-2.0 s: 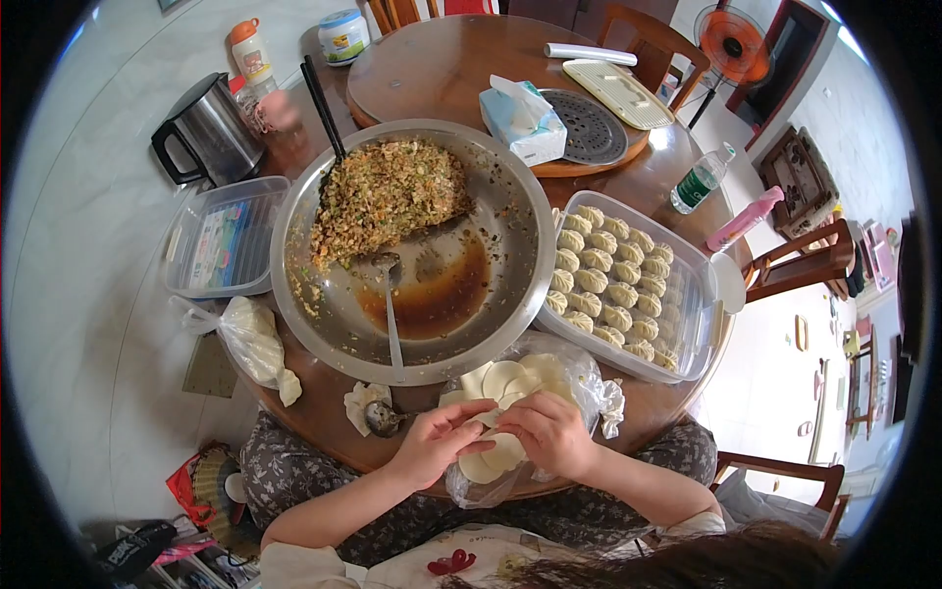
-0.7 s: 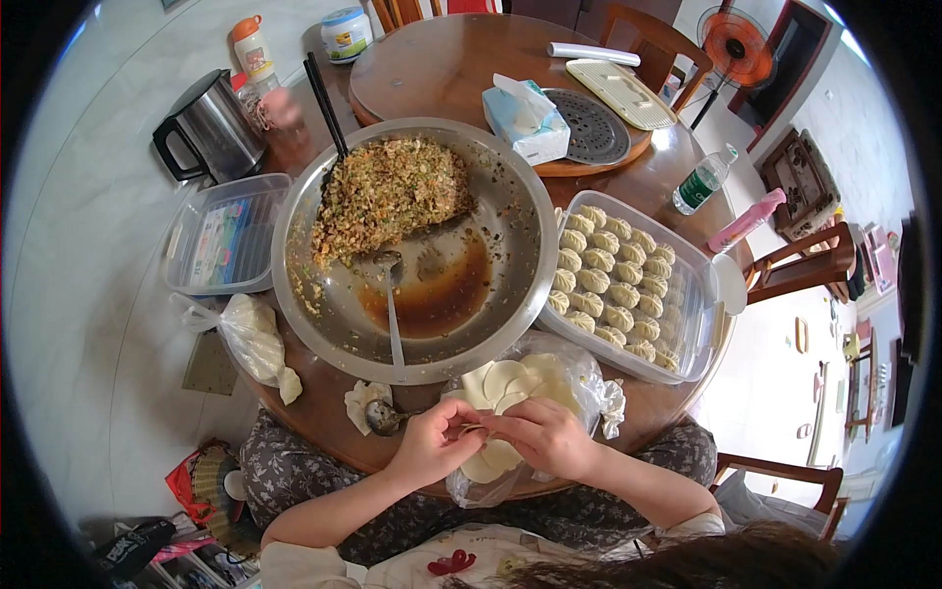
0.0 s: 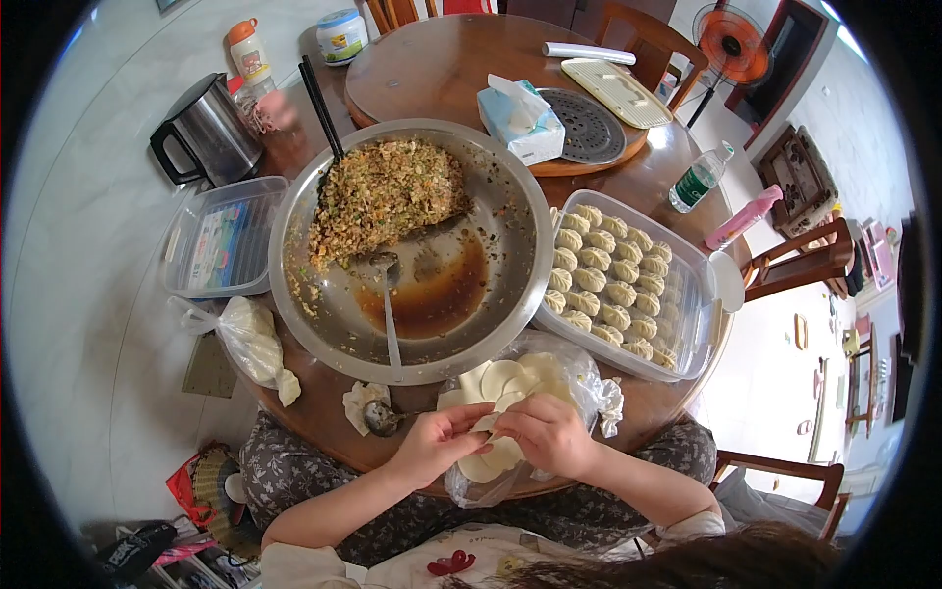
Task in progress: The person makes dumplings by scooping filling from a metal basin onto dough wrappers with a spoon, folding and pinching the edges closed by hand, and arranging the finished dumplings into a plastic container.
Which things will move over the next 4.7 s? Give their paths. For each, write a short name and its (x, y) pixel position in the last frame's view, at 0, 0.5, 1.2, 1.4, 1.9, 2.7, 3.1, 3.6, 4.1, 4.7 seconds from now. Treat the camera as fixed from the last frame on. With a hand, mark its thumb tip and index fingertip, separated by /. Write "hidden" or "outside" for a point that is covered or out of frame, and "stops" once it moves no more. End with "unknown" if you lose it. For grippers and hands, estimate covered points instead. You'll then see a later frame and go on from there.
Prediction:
pleated dumpling: (486, 424) (485, 421) (486, 418) (488, 416) (488, 418) (486, 424) (483, 429) (482, 439) (466, 438) (470, 438)
left hand: (480, 436)/(492, 408) (479, 430)/(489, 405) (480, 430)/(490, 399) (481, 429)/(490, 402) (483, 430)/(489, 406) (477, 430)/(474, 424) (477, 436)/(482, 421) (453, 391)/(492, 399) (424, 386)/(471, 394) (435, 394)/(476, 399)
right hand: (516, 434)/(502, 424) (505, 438)/(499, 424) (507, 433)/(499, 419) (516, 433)/(502, 421) (515, 436)/(503, 423) (513, 437)/(500, 424) (512, 436)/(498, 423) (502, 444)/(496, 438) (474, 459)/(472, 439) (484, 448)/(480, 440)

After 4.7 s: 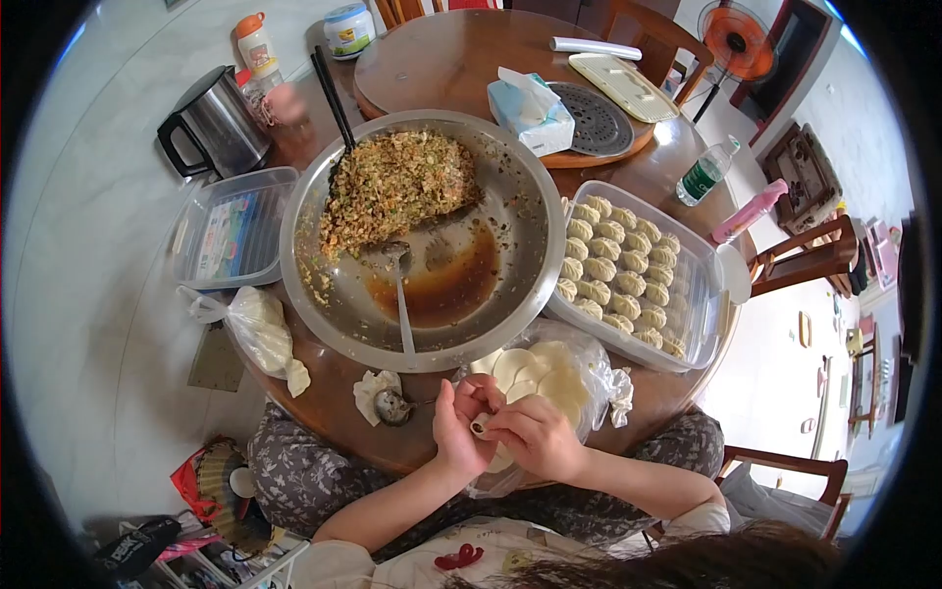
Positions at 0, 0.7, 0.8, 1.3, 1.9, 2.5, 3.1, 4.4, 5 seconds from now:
left hand: (448, 381)/(489, 386) (468, 386)/(506, 411) (466, 386)/(502, 412) (476, 393)/(511, 410) (480, 394)/(514, 404) (471, 392)/(511, 401) (482, 396)/(514, 402) (492, 402)/(516, 404) (477, 393)/(516, 382)

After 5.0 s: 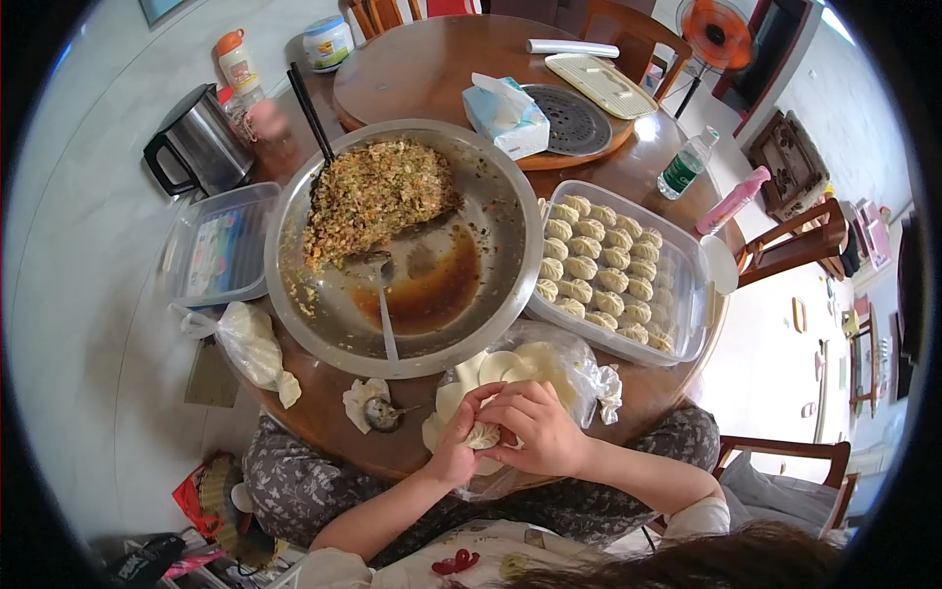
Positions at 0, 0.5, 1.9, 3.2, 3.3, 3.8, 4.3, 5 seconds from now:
pleated dumpling: (483, 434) (505, 419) (675, 308) (662, 322) stops
round dough wrapper: hidden hidden hidden hidden hidden (528, 408) (505, 403) (493, 417)
left hand: (461, 396)/(500, 384) (488, 430)/(487, 414) (492, 431)/(499, 420) (490, 422)/(497, 415) (490, 424)/(497, 414) (482, 413)/(485, 401) (493, 428)/(489, 411) (496, 431)/(493, 419)
right hand: (492, 454)/(484, 417) (508, 438)/(507, 404) (672, 321)/(681, 301) (681, 317)/(682, 301) (681, 325)/(683, 311) (550, 412)/(544, 401) (516, 420)/(513, 407) (508, 428)/(514, 419)

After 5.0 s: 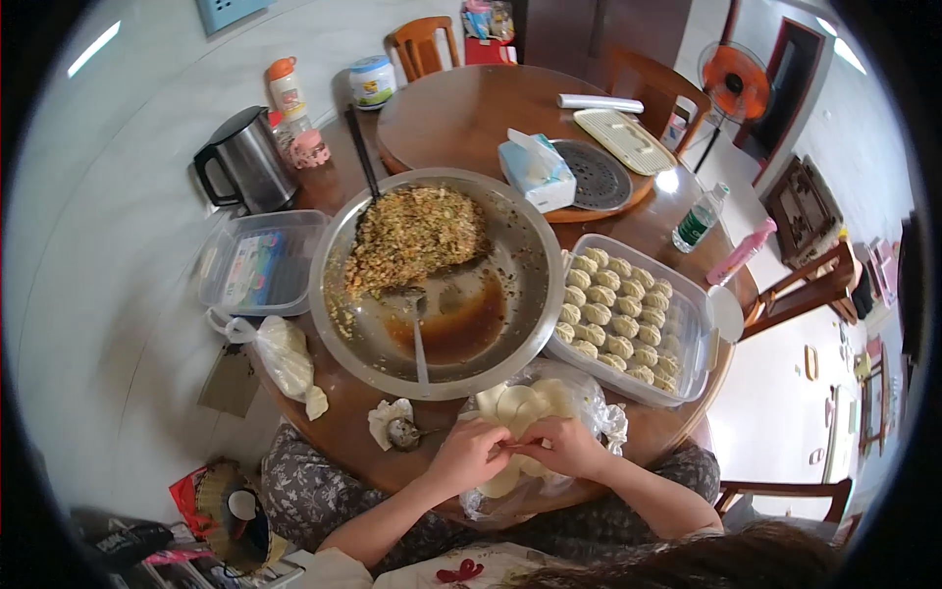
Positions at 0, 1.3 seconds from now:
round dough wrapper: (508, 442) (568, 255)
left hand: (510, 454)/(508, 443) (411, 352)/(423, 345)
right hand: (521, 452)/(527, 444) (601, 252)/(573, 228)

